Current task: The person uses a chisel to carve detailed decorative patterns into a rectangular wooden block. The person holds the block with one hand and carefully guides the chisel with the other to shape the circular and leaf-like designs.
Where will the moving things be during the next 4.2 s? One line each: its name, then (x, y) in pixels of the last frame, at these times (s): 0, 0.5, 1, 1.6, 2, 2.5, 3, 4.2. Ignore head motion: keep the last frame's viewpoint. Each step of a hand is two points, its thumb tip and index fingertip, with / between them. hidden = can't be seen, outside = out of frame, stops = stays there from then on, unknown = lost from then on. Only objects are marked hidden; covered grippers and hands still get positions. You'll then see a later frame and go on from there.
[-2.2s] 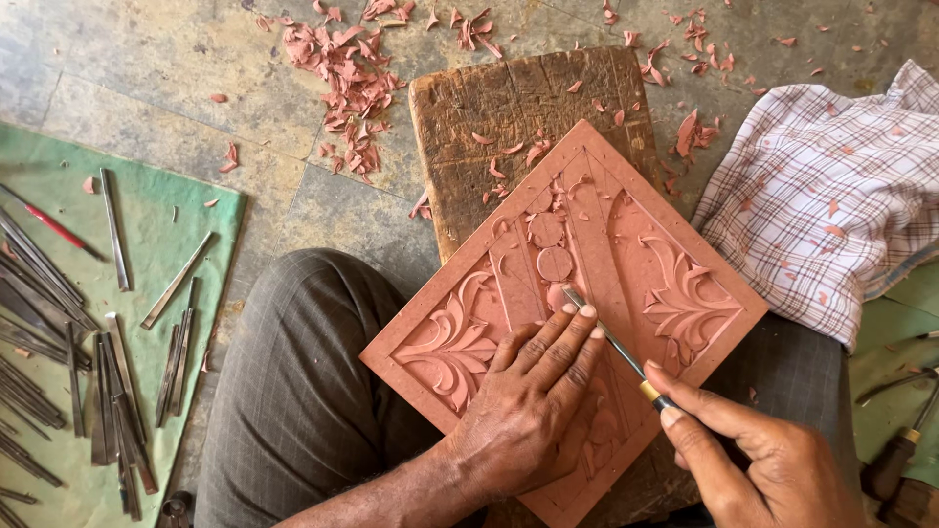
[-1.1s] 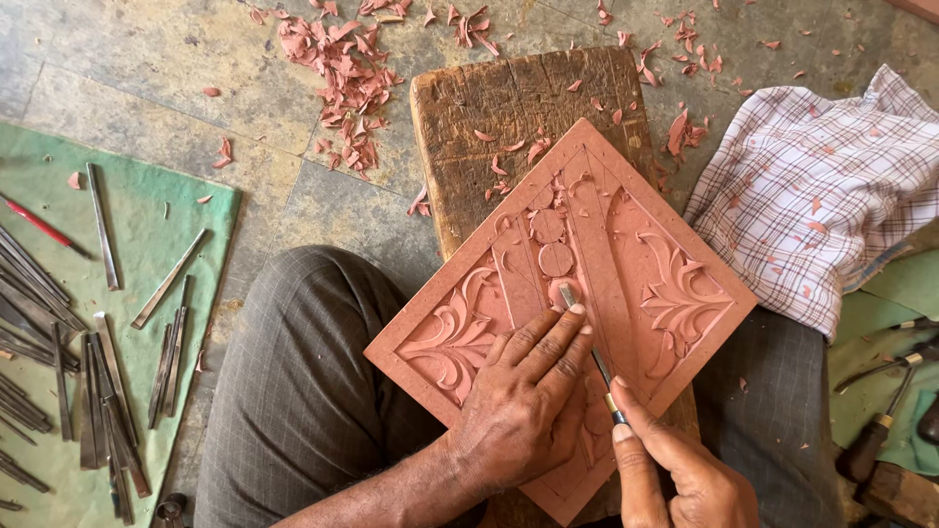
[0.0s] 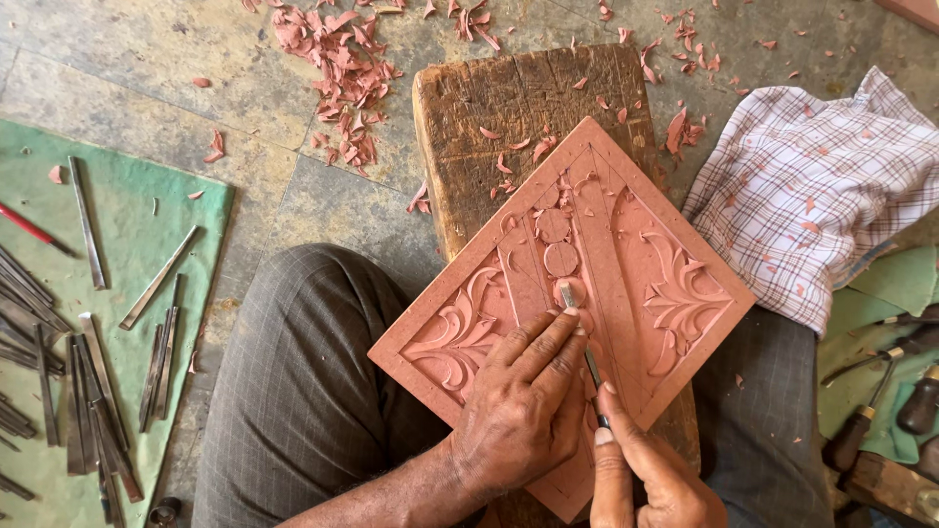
chisel with black handle and brass collar: (597, 396) (621, 389) (595, 399) (593, 383) (597, 398) (602, 387) (634, 401) (627, 393)
left hand: (575, 377)/(581, 325) (568, 373)/(573, 325) (568, 384)/(580, 325) (558, 371)/(571, 319) (556, 379)/(576, 319) (559, 377)/(576, 322) (571, 403)/(608, 344) (576, 392)/(602, 326)
right hand: (601, 433)/(607, 390) (631, 432)/(638, 376) (603, 441)/(610, 393) (586, 424)/(599, 382) (604, 436)/(610, 390) (608, 425)/(610, 380) (640, 446)/(647, 400) (641, 437)/(638, 389)

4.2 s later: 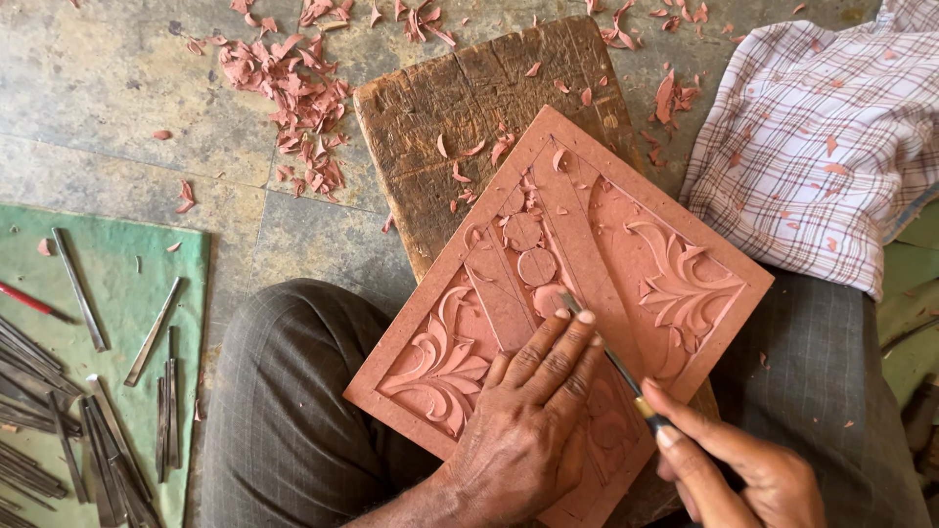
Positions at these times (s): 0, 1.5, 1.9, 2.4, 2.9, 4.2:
chisel with black handle and brass collar: (641, 402) (664, 382) (654, 379) (697, 392) (600, 416) (583, 408)
left hand: (575, 413)/(593, 340) (575, 414)/(595, 339) (573, 411)/(587, 333) (582, 411)/(589, 372) (561, 405)/(570, 351) (575, 394)/(550, 358)
right hand: (662, 450)/(652, 397) (710, 426)/(686, 383) (699, 423)/(676, 377) (715, 454)/(713, 389) (613, 454)/(615, 403) (590, 480)/(597, 440)

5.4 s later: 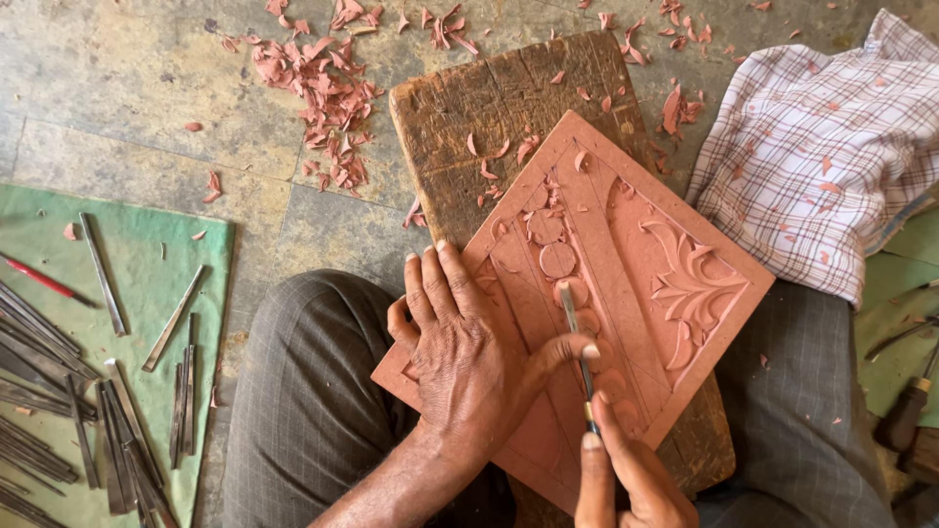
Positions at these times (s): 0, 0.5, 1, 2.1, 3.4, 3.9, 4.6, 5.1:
chisel with black handle and brass collar: (590, 403) (590, 403) (587, 401) (586, 404) (626, 412) (589, 408) (603, 405) (613, 397)
right hand: (592, 440)/(601, 398) (592, 440)/(602, 400) (593, 436)/(600, 401) (589, 446)/(601, 398) (615, 444)/(630, 395) (593, 444)/(606, 404) (610, 440)/(618, 403) (623, 434)/(625, 396)

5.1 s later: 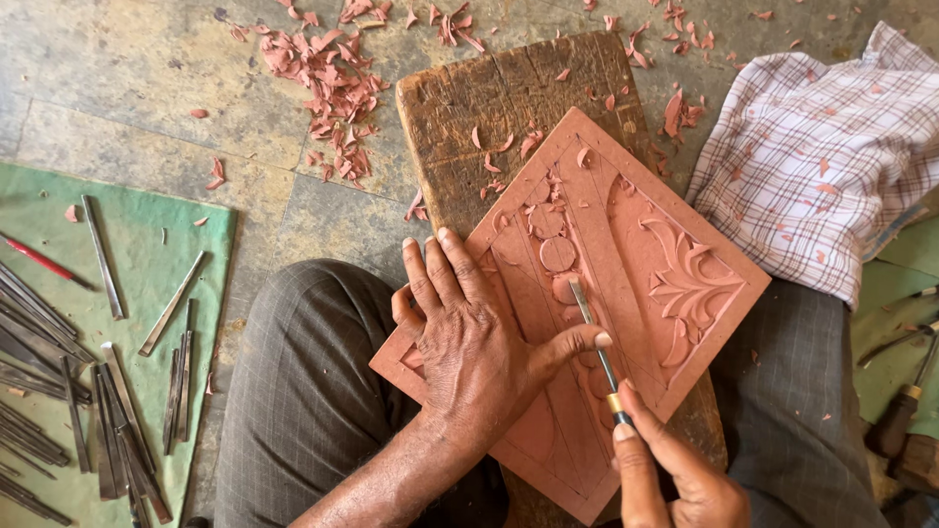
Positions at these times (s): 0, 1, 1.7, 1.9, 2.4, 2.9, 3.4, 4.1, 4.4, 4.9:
chisel with black handle and brass collar: (613, 396) (625, 383) (594, 409) (595, 405) (597, 401) (605, 397) (609, 397) (603, 389) (608, 399) (612, 395)
right hand: (622, 433)/(625, 396) (642, 421)/(638, 380) (599, 445)/(607, 406) (600, 436)/(607, 394) (601, 430)/(609, 389) (608, 427)/(619, 387) (614, 426)/(622, 388) (614, 424)/(619, 384) (614, 430)/(622, 392) (620, 424)/(625, 386)

